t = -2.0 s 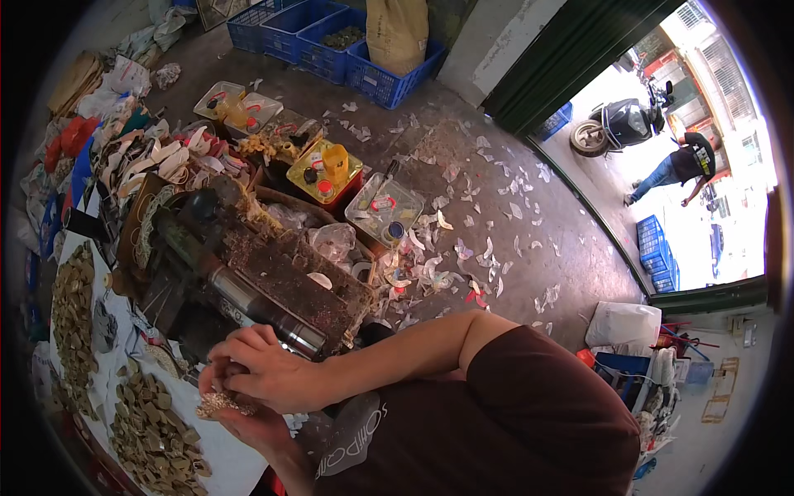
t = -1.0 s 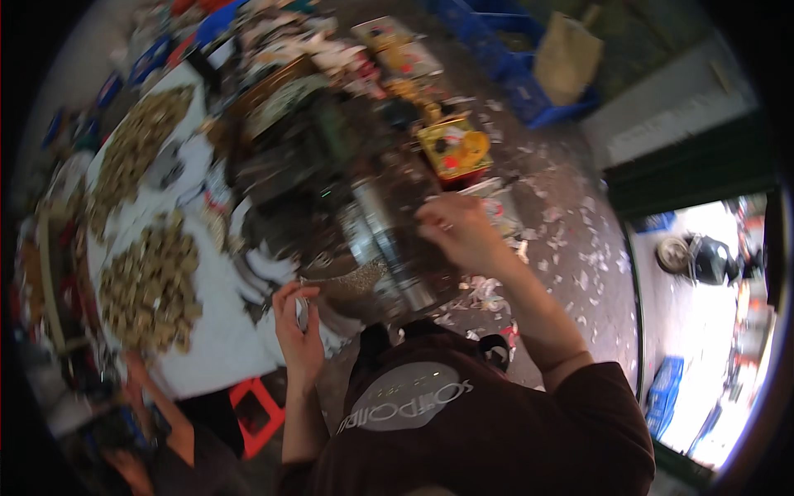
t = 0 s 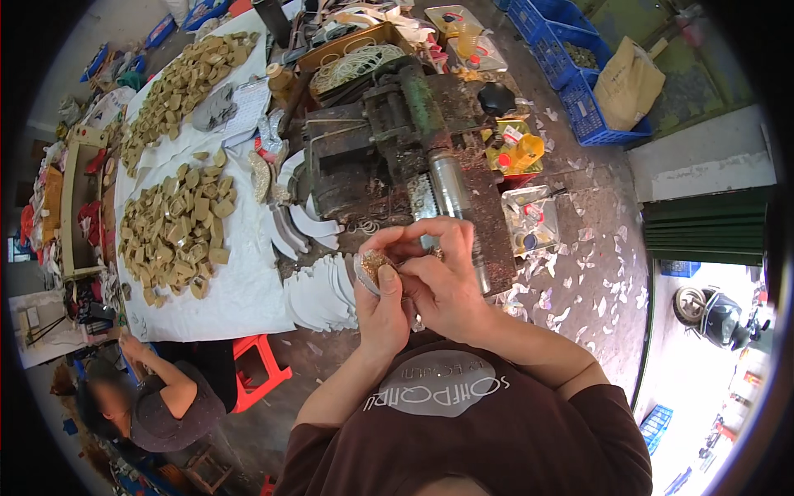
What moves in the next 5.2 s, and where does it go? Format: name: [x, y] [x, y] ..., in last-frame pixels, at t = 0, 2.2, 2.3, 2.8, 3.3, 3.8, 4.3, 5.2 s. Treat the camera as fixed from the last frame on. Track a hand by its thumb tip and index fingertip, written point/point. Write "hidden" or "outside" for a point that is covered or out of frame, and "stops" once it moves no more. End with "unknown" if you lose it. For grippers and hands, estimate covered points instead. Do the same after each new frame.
thin stack of curved gold glitter pieces: [370, 268] [356, 253] [398, 267] [314, 279] [336, 294] [381, 268] [440, 271] [348, 295]
curved gold glitter piece: hidden [483, 209] [495, 218] [348, 254] hidden hidden hidden hidden
curved gold glitter piece: hidden hidden hidden hidden hidden [389, 262] [490, 232] hidden
left hand: [387, 273]/[399, 235] [384, 249]/[384, 244] [408, 269]/[405, 249] [326, 286]/[324, 262] [348, 300]/[353, 280] [401, 273]/[403, 236] [436, 271]/[436, 247] [360, 304]/[361, 285]
right hand: [403, 275]/[407, 269] [505, 216]/[507, 207] [509, 220]/[509, 213] [494, 215]/[495, 204] [477, 227]/[477, 213] [420, 277]/[414, 268] [509, 223]/[508, 222] [480, 223]/[482, 207]

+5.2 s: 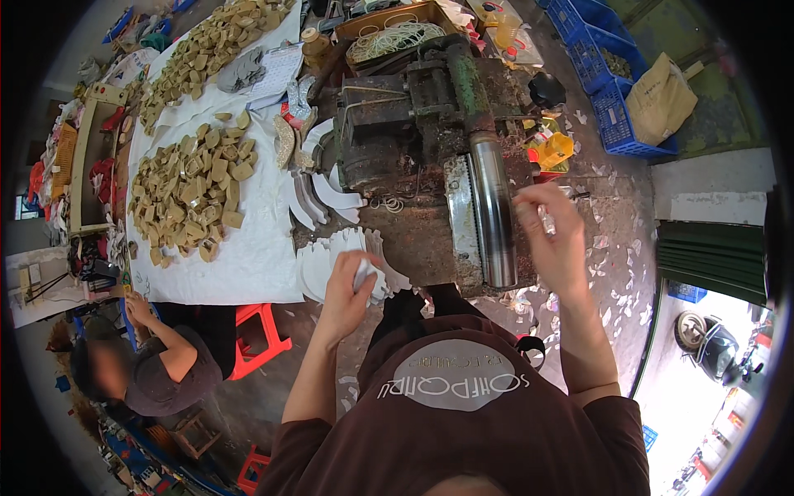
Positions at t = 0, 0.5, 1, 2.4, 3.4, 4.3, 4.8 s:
thin stack of curved gold glitter pieces: [365, 273] [419, 248] [466, 255] [424, 250] [349, 287] [418, 249] [424, 245]
curved gold glitter piece: hidden [427, 244] [519, 230] hidden hidden hidden hidden
curved gold glitter piece: hidden hidden hidden hidden hidden [426, 242] [527, 210]
left hand: [376, 283]/[379, 263] [434, 256]/[441, 217] [459, 258]/[464, 233] [435, 242]/[438, 231] [339, 295]/[346, 278] [433, 261]/[448, 217] [432, 247]/[430, 234]
right hand: [514, 214]/[518, 197] [446, 261]/[453, 253] [533, 217]/[532, 216] [476, 245]/[487, 237] [524, 200]/[528, 189] [439, 259]/[445, 247] [546, 209]/[547, 208]

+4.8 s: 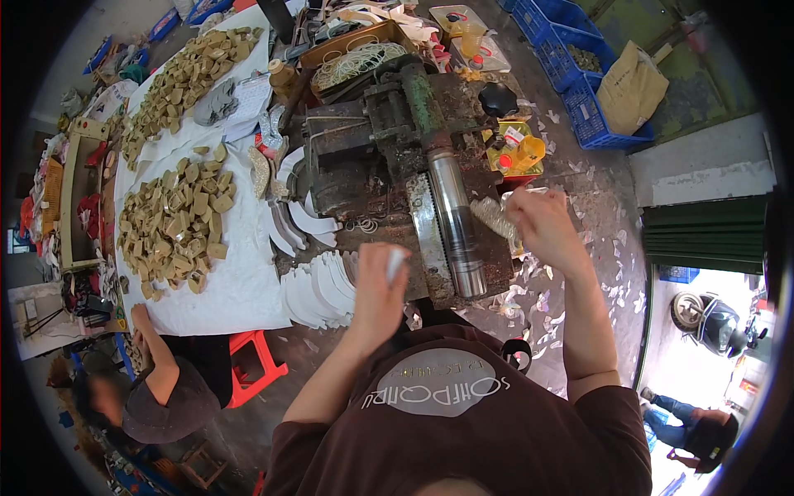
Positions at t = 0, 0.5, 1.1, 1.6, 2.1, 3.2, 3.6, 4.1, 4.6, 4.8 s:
thin stack of curved gold glitter pieces: [396, 263] [307, 275] [356, 277] [359, 251] [383, 259] [394, 253] [429, 267] [295, 291] [354, 282] [379, 265]
curved gold glitter piece: [494, 218] [348, 250] hidden hidden hidden hidden hidden hidden hidden hidden
curved gold glitter piece: hidden hidden [371, 279] [483, 211] [417, 253] hidden hidden hidden hidden hidden
curved gold glitter piece: hidden hidden hidden hidden hidden [401, 250] [489, 237] hidden hidden hidden
curved gold glitter piece: hidden hidden hidden hidden hidden hidden hidden hidden [363, 283] [382, 259]
left hand: [403, 264]/[401, 251] [317, 285]/[318, 263] [367, 277]/[382, 251] [380, 250]/[386, 247] [380, 270]/[387, 249] [400, 261]/[407, 245] [425, 271]/[427, 248] [296, 297]/[300, 281] [365, 284]/[375, 256] [383, 277]/[408, 239]
right hand: [512, 215]/[513, 214] [491, 210]/[493, 198] [412, 273]/[408, 256] [492, 224]/[497, 217] [488, 211]/[493, 202] [425, 265]/[427, 255] [500, 226]/[500, 224] [491, 210]/[494, 200] [419, 267]/[415, 251] [398, 277]/[395, 261]

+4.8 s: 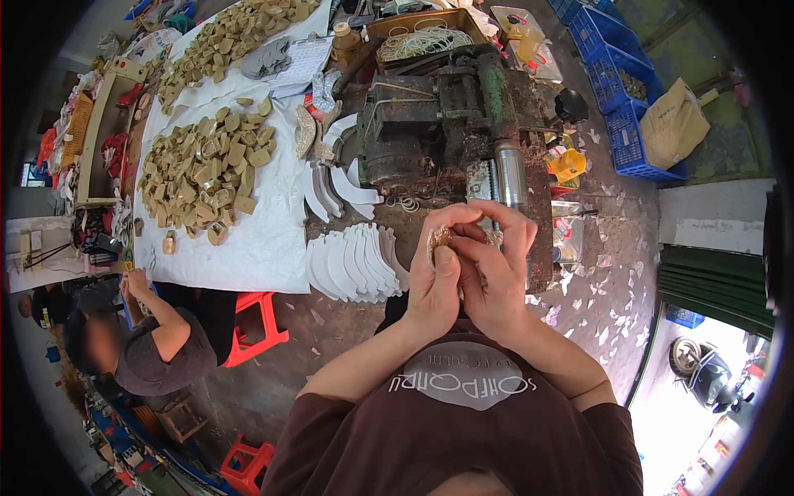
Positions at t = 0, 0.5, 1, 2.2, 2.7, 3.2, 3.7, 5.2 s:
thin stack of curved gold glitter pieces: [438, 241] [436, 245] [340, 240] [406, 221] [428, 238] hidden hidden hidden
curved gold glitter piece: [443, 236] [544, 214] [395, 229] hidden hidden hidden hidden hidden
curved gold glitter piece: hidden hidden hidden [545, 204] [466, 239] hidden hidden hidden
left hand: [446, 253]/[472, 220] [445, 243]/[449, 228] [346, 251]/[355, 233] [427, 222]/[434, 224] [422, 247]/[435, 232] [320, 291]/[328, 278] [448, 240]/[468, 212] [335, 261]/[325, 254]
right hand: [451, 257]/[455, 239] [560, 219]/[560, 215] [544, 211]/[548, 199] [559, 212]/[562, 210] [543, 210]/[546, 199] [549, 203]/[552, 192] [483, 242]/[484, 228] [568, 297]/[573, 284]

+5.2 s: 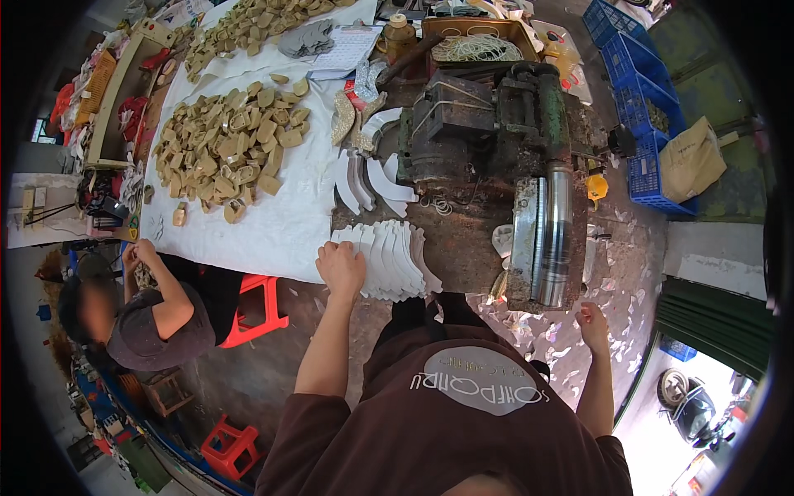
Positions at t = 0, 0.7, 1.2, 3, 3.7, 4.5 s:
thick stack of curved gold glitter pieces with white backs: [354, 182] [354, 182] [354, 182] [362, 176] [382, 173] [362, 165]
left hand: [358, 254]/[348, 246] [351, 245]/[348, 245] [334, 251]/[336, 252] [372, 185]/[364, 186] [391, 174]/[373, 179] [385, 178]/[367, 171]
right hand: [577, 316]/[584, 305] [564, 317]/[569, 308] [564, 315]/[567, 313] [601, 292]/[603, 285] [595, 298]/[599, 292] [604, 291]/[609, 285]

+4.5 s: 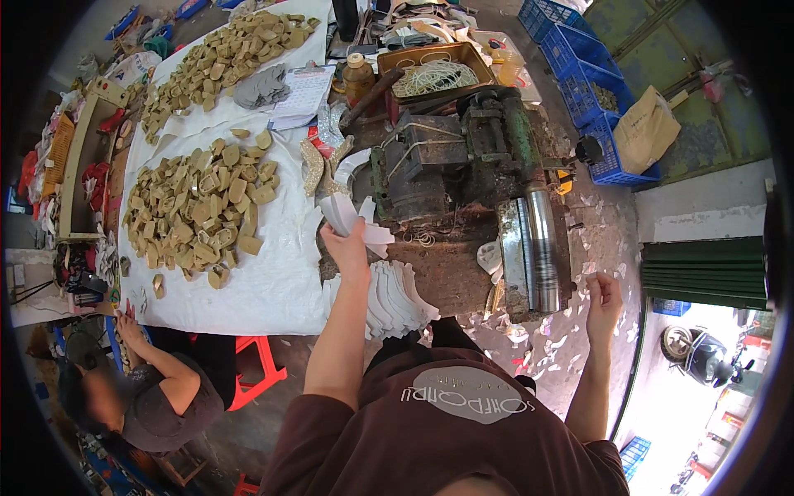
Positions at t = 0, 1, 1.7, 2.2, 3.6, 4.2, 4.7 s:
thick stack of curved gold glitter pieces with white backs: [340, 213] [438, 261] [464, 275] [472, 278] [490, 283] [464, 274] [486, 285]
curved gold glitter piece: hidden [450, 256] [484, 267] [488, 269] [507, 273] [561, 244] [511, 263]
left hand: [364, 222]/[344, 217] [442, 279]/[451, 238] [497, 298]/[482, 245] [501, 297]/[485, 246] [517, 300]/[494, 253] [468, 291]/[463, 250] [481, 307]/[480, 261]
right hand: [591, 281]/[593, 275] [470, 323]/[478, 288] [494, 278]/[499, 266] [498, 291]/[504, 266] [518, 276]/[526, 271] [570, 246]/[573, 237] [555, 236]/[556, 225]

